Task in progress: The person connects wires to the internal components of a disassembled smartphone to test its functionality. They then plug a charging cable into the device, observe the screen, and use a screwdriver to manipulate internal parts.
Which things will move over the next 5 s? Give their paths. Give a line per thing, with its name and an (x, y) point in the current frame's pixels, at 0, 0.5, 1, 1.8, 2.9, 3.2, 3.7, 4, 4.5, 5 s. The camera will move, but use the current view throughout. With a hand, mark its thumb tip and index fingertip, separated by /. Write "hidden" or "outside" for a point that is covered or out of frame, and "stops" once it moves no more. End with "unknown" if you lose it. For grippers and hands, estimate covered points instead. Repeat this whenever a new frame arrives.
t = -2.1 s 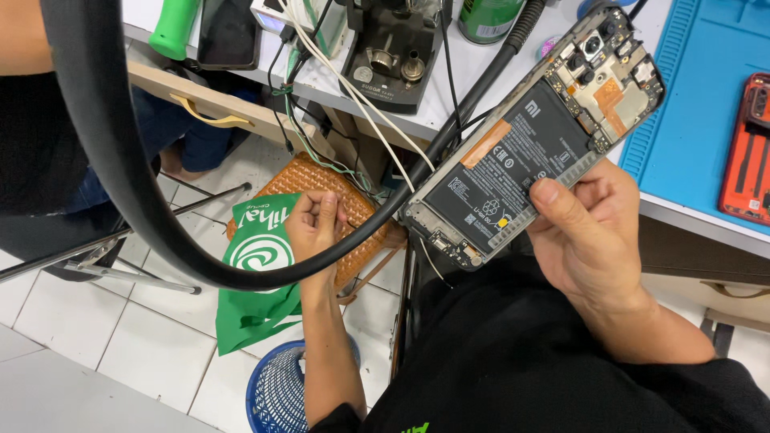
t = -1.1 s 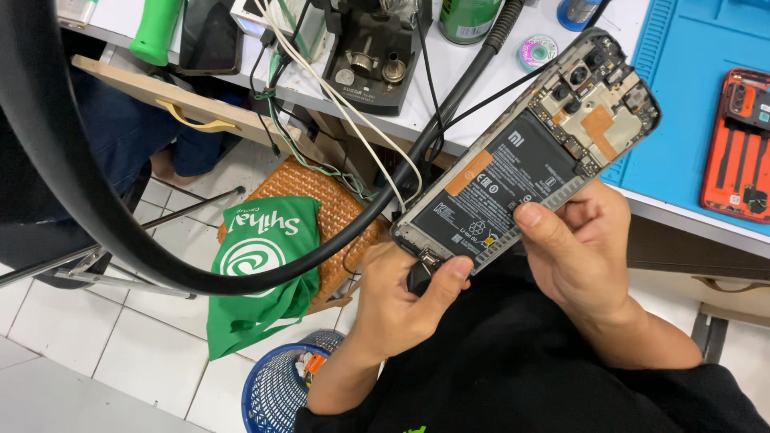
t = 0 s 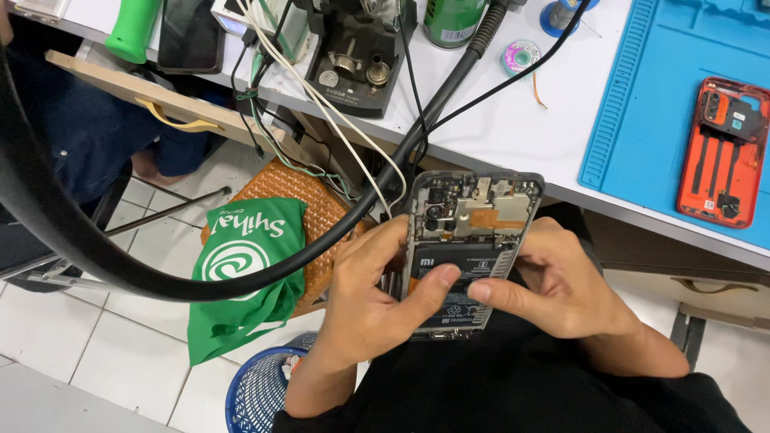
disassembled smartphone with exposed battery: (463, 253) (458, 240) (475, 236) (476, 237) (550, 244) (602, 265) (639, 277) (640, 288) (666, 283) (695, 288)
left hand: (453, 273)/(446, 243) (458, 244)/(451, 229) (476, 244)/(448, 255) (475, 245)/(457, 254) (547, 257)/(538, 229) (599, 281)/(587, 247) (634, 298)/(605, 274) (629, 310)/(610, 272) (669, 303)/(639, 271) (706, 309)/(662, 288)
right hand: (475, 296)/(461, 281) (505, 216)/(532, 193) (501, 221)/(499, 212) (498, 221)/(497, 219) (586, 246)/(582, 241) (630, 272)/(635, 270) (660, 285)/(669, 293) (665, 299)/(668, 309) (691, 296)/(687, 300) (713, 303)/(723, 306)

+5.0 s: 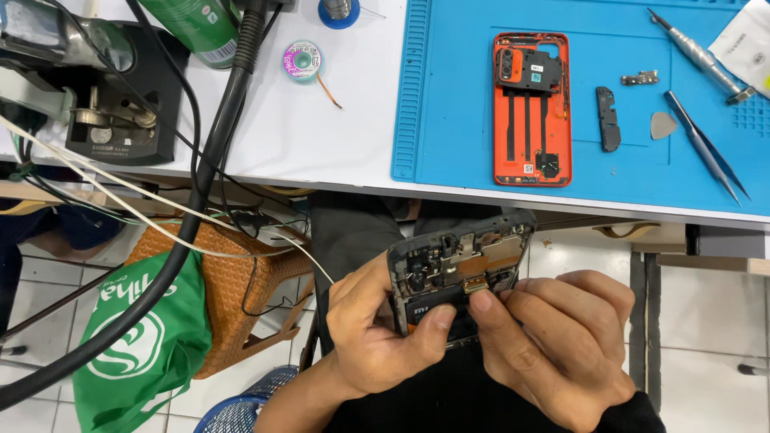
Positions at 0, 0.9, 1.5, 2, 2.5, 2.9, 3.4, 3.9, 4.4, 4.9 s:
disassembled smartphone with exposed battery: (455, 286) (438, 274) (446, 251) (460, 259) (466, 278) (464, 278) (474, 279) (474, 281) (466, 275) (447, 248)
left hand: (447, 315)/(430, 291) (442, 264)/(433, 227) (454, 247)/(438, 221) (469, 246)/(461, 204) (473, 264)/(469, 216) (473, 266)/(467, 220) (485, 282)/(468, 241) (487, 286)/(469, 242) (483, 268)/(474, 217) (457, 236)/(443, 197)
right hand: (486, 294)/(480, 300) (481, 273)/(496, 266) (487, 228)/(487, 234) (516, 231)/(513, 227) (520, 250)/(527, 244) (520, 253)/(523, 247) (533, 262)/(539, 251) (532, 259)/(538, 251) (515, 258)/(525, 248) (511, 248)/(544, 200)

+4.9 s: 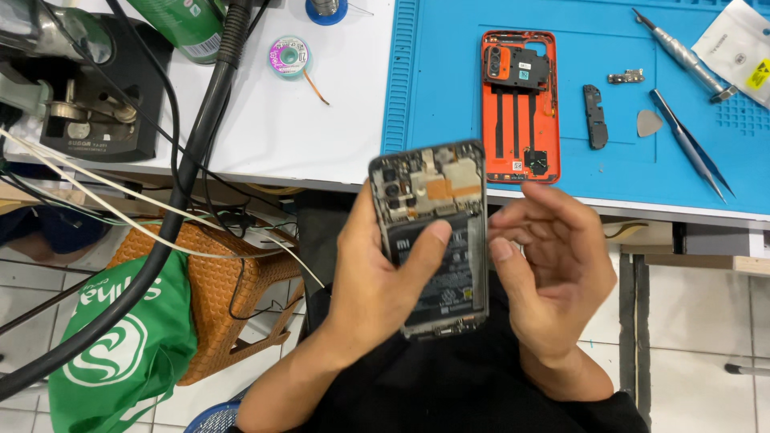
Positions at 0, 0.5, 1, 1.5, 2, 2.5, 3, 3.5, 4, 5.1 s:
disassembled smartphone with exposed battery: (434, 243) (426, 179) (425, 175) (422, 169) (405, 176) (410, 178) (406, 180) (406, 181) (407, 185) (420, 180)
left hand: (444, 229)/(430, 190) (433, 150)/(425, 111) (435, 145)/(424, 103) (429, 144)/(417, 97) (355, 141)/(447, 124) (368, 146)/(452, 138) (363, 149)/(452, 141) (363, 151)/(444, 137) (365, 150)/(446, 137) (370, 141)/(470, 134)
right hand: (500, 243)/(533, 194) (483, 251)/(468, 194) (471, 267)/(470, 199) (480, 262)/(470, 196) (482, 245)/(483, 244) (460, 260)/(469, 261) (456, 269)/(462, 260) (455, 268)/(460, 258) (455, 266)/(462, 256) (475, 261)/(482, 251)

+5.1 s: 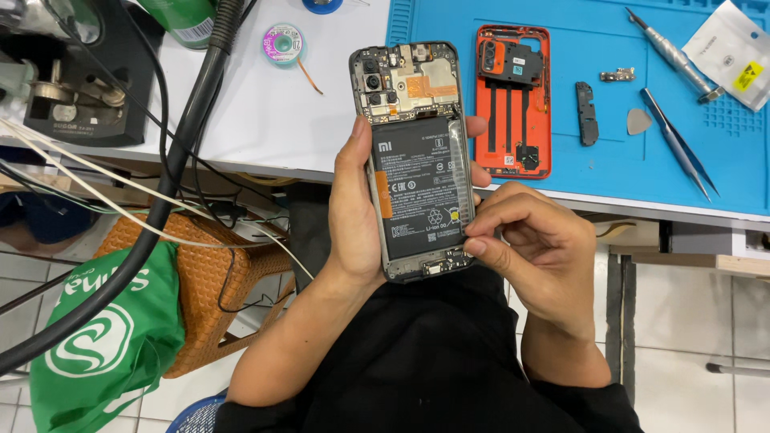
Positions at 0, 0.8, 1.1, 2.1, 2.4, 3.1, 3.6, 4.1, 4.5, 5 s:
disassembled smartphone with exposed battery: (414, 165) (410, 167) (411, 168) (419, 177) (421, 178) (421, 179) (417, 182) (417, 183) (405, 180) (426, 204)
left hand: (364, 124)/(464, 119) (363, 121)/(450, 112) (364, 121)/(448, 109) (372, 129)/(466, 125) (371, 129)/(474, 135) (371, 133)/(467, 131) (367, 135)/(465, 126) (366, 137)/(465, 131) (345, 145)/(458, 128) (368, 191)/(489, 187)
right hand: (466, 248)/(474, 238) (450, 270)/(464, 243) (451, 272)/(463, 245) (458, 281)/(461, 270) (451, 289)/(464, 267) (461, 270)/(464, 273) (461, 287)/(468, 277) (455, 285)/(467, 273) (480, 286)/(450, 273) (447, 304)/(451, 326)

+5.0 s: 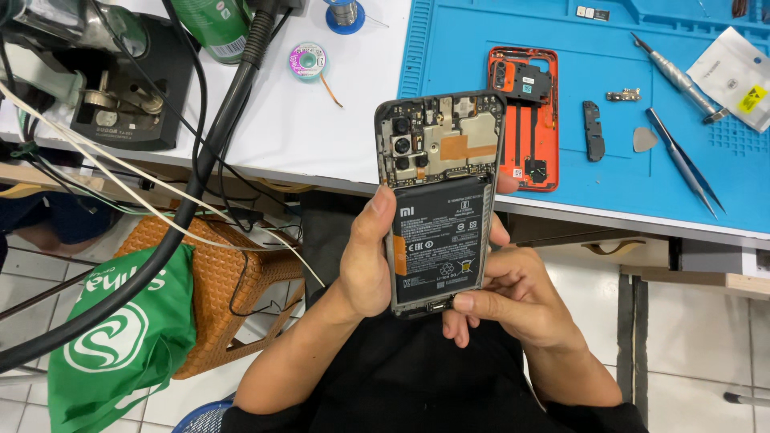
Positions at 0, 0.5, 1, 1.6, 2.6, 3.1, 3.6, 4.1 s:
disassembled smartphone with exposed battery: (439, 210) (443, 224) (454, 240) (459, 249) (452, 240) (457, 247) (459, 255) (453, 241)
left hand: (387, 196)/(499, 197) (405, 214)/(476, 209) (414, 230)/(459, 213) (456, 260)/(463, 218) (442, 238)/(459, 205) (461, 250)/(462, 221) (461, 270)/(454, 240) (463, 245)/(457, 215)
right hand: (457, 307)/(460, 329) (488, 279)/(465, 266) (485, 272)/(463, 248) (481, 283)/(467, 266) (475, 281)/(462, 252) (467, 289)/(468, 270) (470, 298)/(474, 290) (466, 285)/(461, 261)

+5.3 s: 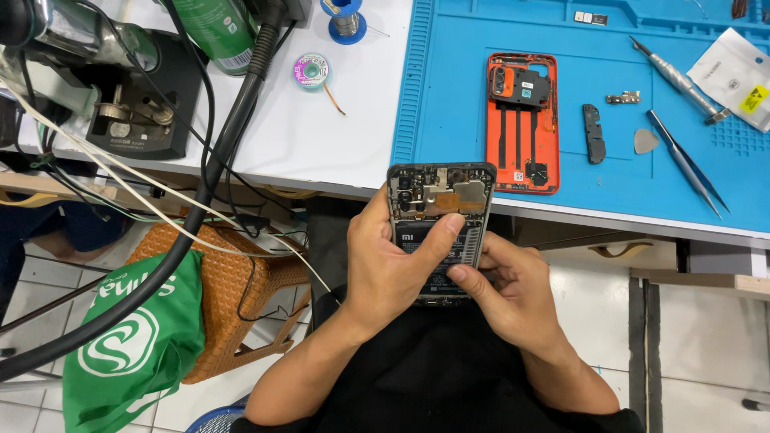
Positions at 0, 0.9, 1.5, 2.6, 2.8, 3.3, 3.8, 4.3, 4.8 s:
disassembled smartphone with exposed battery: (438, 235) (439, 233) (436, 234) (449, 270) (452, 271) (456, 270) (465, 271) (457, 266) (457, 261)
left hand: (455, 224)/(445, 200) (461, 223)/(444, 206) (459, 215)/(443, 202) (465, 272)/(456, 245) (464, 275)/(455, 252) (465, 281)/(457, 260) (471, 289)/(458, 267) (469, 282)/(456, 252) (468, 272)/(459, 236)
right hand: (454, 275)/(453, 269) (463, 277)/(458, 271) (461, 276)/(454, 269) (477, 279)/(478, 253) (473, 286)/(481, 259) (478, 280)/(482, 267) (484, 284)/(485, 275) (487, 277)/(485, 259) (478, 265)/(482, 257)

